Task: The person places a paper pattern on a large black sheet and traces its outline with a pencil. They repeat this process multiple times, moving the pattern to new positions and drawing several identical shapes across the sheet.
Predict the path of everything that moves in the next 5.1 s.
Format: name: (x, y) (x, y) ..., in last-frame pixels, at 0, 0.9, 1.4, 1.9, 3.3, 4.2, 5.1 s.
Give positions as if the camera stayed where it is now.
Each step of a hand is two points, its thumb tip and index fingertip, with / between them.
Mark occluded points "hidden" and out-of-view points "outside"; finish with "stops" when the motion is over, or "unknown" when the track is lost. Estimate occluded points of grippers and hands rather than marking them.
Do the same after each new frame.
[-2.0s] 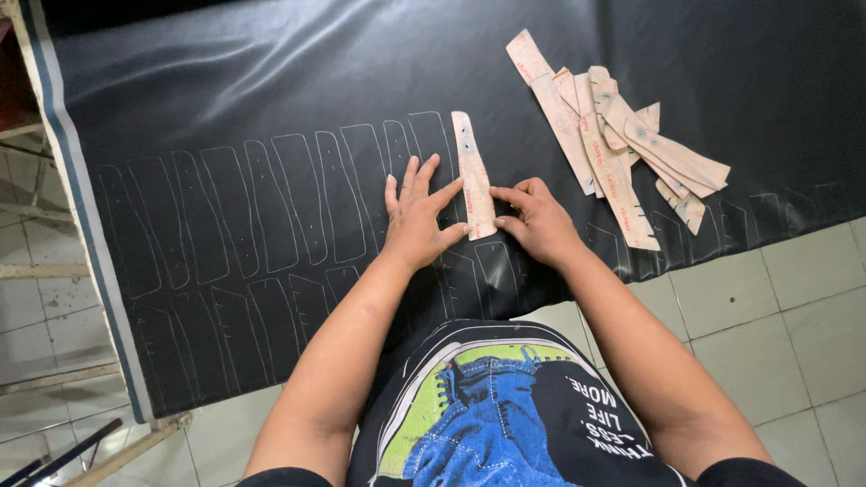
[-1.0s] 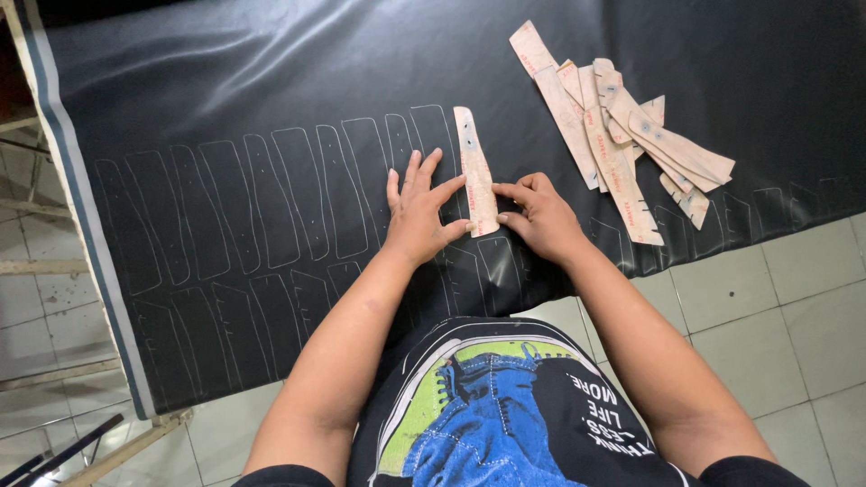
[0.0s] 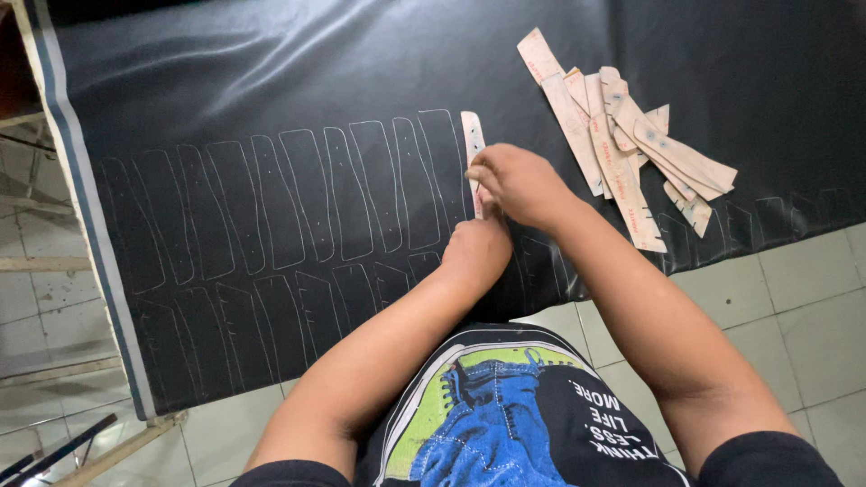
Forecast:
bunch of paper pattern strips: (618, 139) (618, 139) (618, 139) (618, 139) (618, 139) (618, 139) (599, 140)
thin pencil: (471, 180) (463, 103) (495, 153) (512, 233) hidden (479, 129) hidden
left hand: (495, 228)/(483, 203) (488, 220)/(490, 208) (487, 217)/(490, 209) (484, 231)/(484, 192) (479, 211)/(477, 189) (478, 212)/(478, 191) (470, 209)/(471, 180)
right hand: (472, 172)/(476, 170) (463, 100)/(467, 97) (496, 151)/(500, 146) (519, 235)/(522, 228) (498, 164)/(497, 158) (485, 131)/(484, 127) (652, 175)/(673, 144)

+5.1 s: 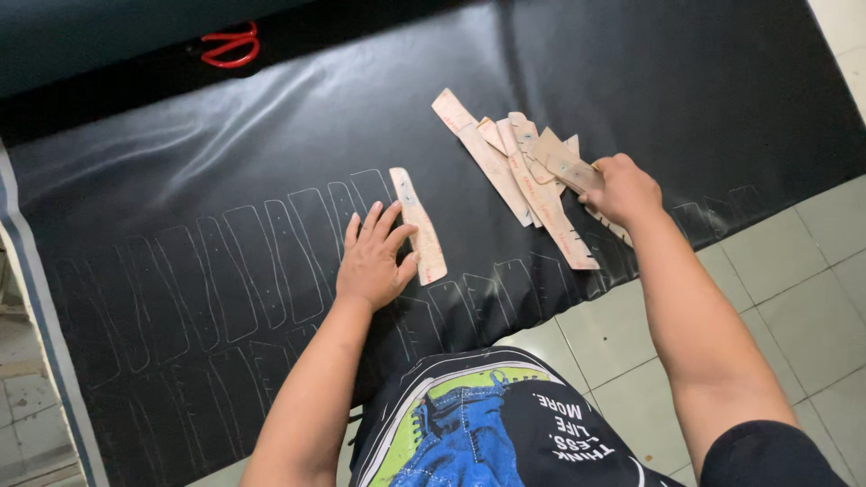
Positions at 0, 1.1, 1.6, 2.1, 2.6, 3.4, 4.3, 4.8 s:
bunch of paper pattern strips: (530, 173) (519, 185) (500, 188) (494, 191) (385, 161) (280, 98) stops
large black sheet: (430, 180) (430, 180) (430, 180) (430, 180) (430, 180) (430, 180) (444, 169) (450, 160)
left hand: (416, 256)/(413, 228) (416, 255)/(409, 223) (477, 220)/(466, 210) (480, 200)/(473, 201) (412, 155)/(414, 145) (443, 262)/(421, 228) (515, 201)/(472, 169) (520, 202)/(483, 168)
right hand: (582, 198)/(595, 168) (517, 217)/(528, 202) (533, 186)/(552, 162) (499, 210)/(496, 201) (500, 203)/(505, 191) (617, 216)/(632, 202) (793, 136)/(817, 132) (816, 126)/(827, 132)

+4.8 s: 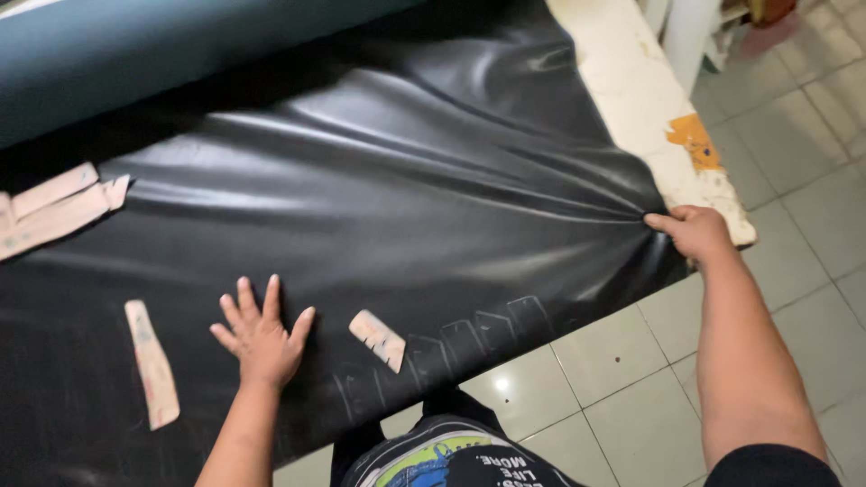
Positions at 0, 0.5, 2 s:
large black sheet: (277, 250) (245, 263) (249, 268)
right hand: (641, 221)/(660, 223) (562, 128)/(576, 112) (333, 69)/(345, 42)

